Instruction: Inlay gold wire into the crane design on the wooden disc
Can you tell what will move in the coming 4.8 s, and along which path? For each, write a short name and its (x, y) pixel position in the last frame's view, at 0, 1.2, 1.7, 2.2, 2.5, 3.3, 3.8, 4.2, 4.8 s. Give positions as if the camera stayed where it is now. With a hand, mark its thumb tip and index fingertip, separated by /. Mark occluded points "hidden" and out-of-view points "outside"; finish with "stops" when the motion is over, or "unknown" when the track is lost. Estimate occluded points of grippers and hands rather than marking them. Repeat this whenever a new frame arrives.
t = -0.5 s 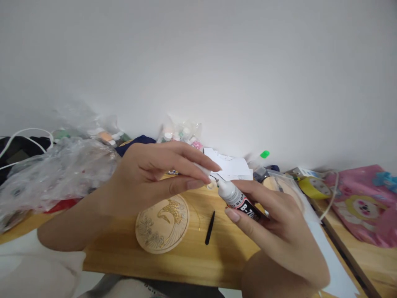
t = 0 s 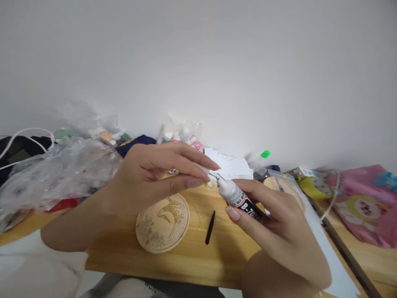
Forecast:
B-7000 glue tube: (242, 203) (235, 202) (231, 176) (187, 179) (184, 179) (192, 182) stops
small white glue cap: (204, 171) (209, 181) (211, 151) (172, 173) stops
wooden disc with crane design: (163, 223) (163, 223) (163, 223) (163, 223) (163, 223) (163, 223) (163, 223) (156, 218) (154, 209)
left hand: (209, 180)/(220, 184) (204, 185)/(215, 196) (148, 170)/(148, 181) (126, 198)/(121, 200) (65, 231)/(67, 243) (81, 287)/(87, 272) (109, 249)/(120, 243) (172, 206)/(177, 198) (170, 206)/(176, 202)
right hand: (227, 207)/(224, 191) (226, 204)/(219, 187) (221, 178)/(221, 173) (182, 185)/(185, 182) (179, 187)/(183, 180) (196, 191)/(195, 186) (209, 205)/(208, 202) (203, 220)/(204, 213) (194, 198)/(192, 198)

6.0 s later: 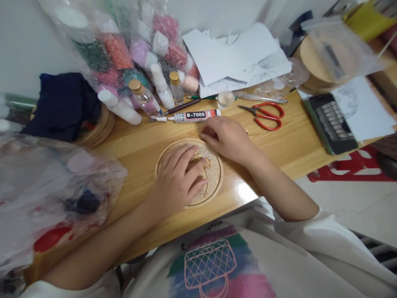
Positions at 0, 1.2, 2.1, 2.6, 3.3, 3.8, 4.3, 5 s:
wooden disc with crane design: (191, 172) (195, 173) (190, 181) (189, 182) (194, 174) (196, 179) (206, 166) (214, 175)
thin gold wire: hidden hidden hidden hidden hidden (238, 174) (240, 195) (215, 215)
left hand: (204, 177)/(205, 162) (196, 168)/(193, 150) (197, 177)/(202, 159) (166, 190)/(159, 172) (161, 185)/(149, 173) (203, 214)/(170, 190) (195, 197)/(181, 153) (211, 224)/(215, 218)
right hand: (204, 135)/(203, 134) (205, 133)/(204, 135) (212, 141)/(202, 139) (214, 139)/(209, 140) (212, 144)/(210, 141) (231, 164)/(238, 163) (244, 186)/(248, 182) (218, 218)/(222, 217)

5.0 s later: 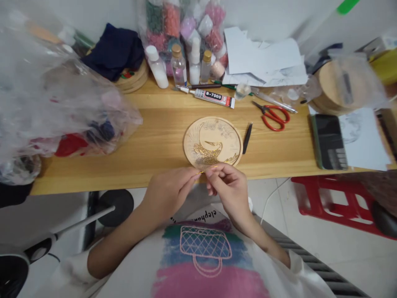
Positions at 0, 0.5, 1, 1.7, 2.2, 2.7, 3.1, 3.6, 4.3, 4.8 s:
wooden disc with crane design: (213, 144) (213, 144) (209, 143) (209, 137) (209, 137) (209, 137) (209, 140) (208, 141) (207, 138) (207, 138)
black tweezers: (247, 138) (247, 138) (247, 138) (247, 138) (247, 138) (247, 138) (247, 138) (247, 138) (285, 118) (231, 119)
thin gold wire: (203, 171) (213, 167) (210, 169) (194, 159) (190, 156) (189, 160) (190, 145) (188, 129) (188, 136) (187, 132)
left hand: (197, 175)/(201, 179) (186, 167)/(189, 172) (191, 166)/(194, 172) (183, 159)/(189, 163) (171, 158)/(180, 164) (186, 157)/(182, 172) (183, 143)/(184, 151) (182, 129)/(186, 135) (183, 136)/(188, 138) (180, 132)/(186, 136)
right hand: (205, 170)/(207, 174) (240, 145)/(233, 139) (224, 165)/(224, 150) (197, 161)/(194, 159) (193, 156)/(192, 160) (193, 160)/(193, 166) (223, 132)/(221, 127) (237, 135)/(233, 130) (282, 103)/(263, 101) (220, 120)/(221, 113)

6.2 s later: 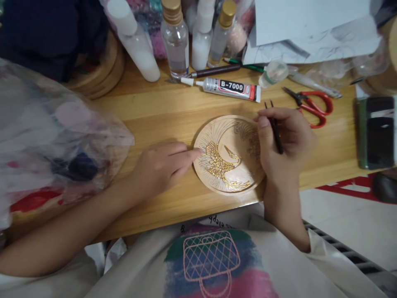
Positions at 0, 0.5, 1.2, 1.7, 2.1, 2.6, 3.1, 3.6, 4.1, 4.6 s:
black tweezers: (275, 128) (281, 144) (240, 168) (235, 164) (235, 162) (241, 162) (239, 163) (239, 163) (237, 162) (247, 161)
right hand: (264, 119)/(257, 116) (258, 138)/(265, 125) (223, 166)/(219, 164) (217, 163)/(216, 165) (210, 161)/(212, 165) (215, 160)/(215, 163) (214, 162)/(213, 165) (214, 161)/(214, 165) (213, 160)/(211, 163) (218, 159)/(219, 160)

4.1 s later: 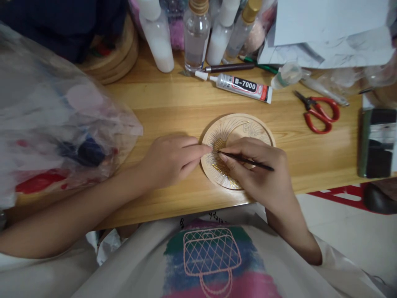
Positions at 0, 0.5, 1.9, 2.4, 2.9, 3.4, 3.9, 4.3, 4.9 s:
wooden disc with crane design: (238, 151) (238, 151) (238, 151) (238, 151) (238, 151) (238, 151) (237, 153) (236, 164) (235, 166)
black tweezers: (246, 160) (256, 159) (246, 159) (245, 161) (245, 161) (243, 161) (289, 137) (297, 166) (300, 181)
thin gold wire: (212, 149) (213, 150) (212, 150) (184, 198) (215, 204) (214, 157) (213, 154) (194, 185) (190, 181)
left hand: (201, 151)/(209, 152) (200, 154)/(209, 153) (199, 153)/(209, 153) (202, 158)/(209, 154) (210, 167)/(212, 152) (207, 169)/(209, 153) (205, 168)/(210, 152) (203, 157)/(213, 149) (213, 147)/(214, 148)
right hand: (222, 156)/(220, 159) (227, 156)/(228, 156) (221, 155)/(221, 160) (223, 155)/(219, 159) (223, 155)/(220, 160) (223, 156)/(219, 160) (262, 130)/(264, 128) (273, 156)/(273, 151) (272, 168)/(279, 162)

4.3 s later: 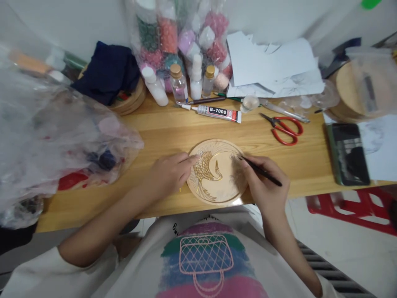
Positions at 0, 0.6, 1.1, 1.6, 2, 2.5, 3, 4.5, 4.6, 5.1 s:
black tweezers: (261, 171) (264, 183) (260, 183) (259, 183) (259, 183) (259, 182) (259, 182) (225, 160) stops
thin gold wire: (181, 188) (176, 183) (176, 183) (176, 183) (175, 182) (175, 181) (175, 181) (204, 154) (204, 154) (201, 153)
left hand: (187, 165)/(198, 159) (193, 156)/(199, 158) (192, 157)/(200, 160) (195, 157)/(200, 160) (194, 157)/(200, 159) (193, 157)/(200, 157) (194, 158)/(200, 158) (191, 156)/(202, 157) (191, 155)/(201, 155) (194, 157)/(199, 155)
right hand: (242, 163)/(243, 159) (244, 173)/(248, 168) (243, 174)/(247, 167) (242, 174)/(247, 167) (242, 173)/(247, 167) (242, 173)/(247, 166) (241, 174)/(247, 166) (208, 157)/(206, 158) stops

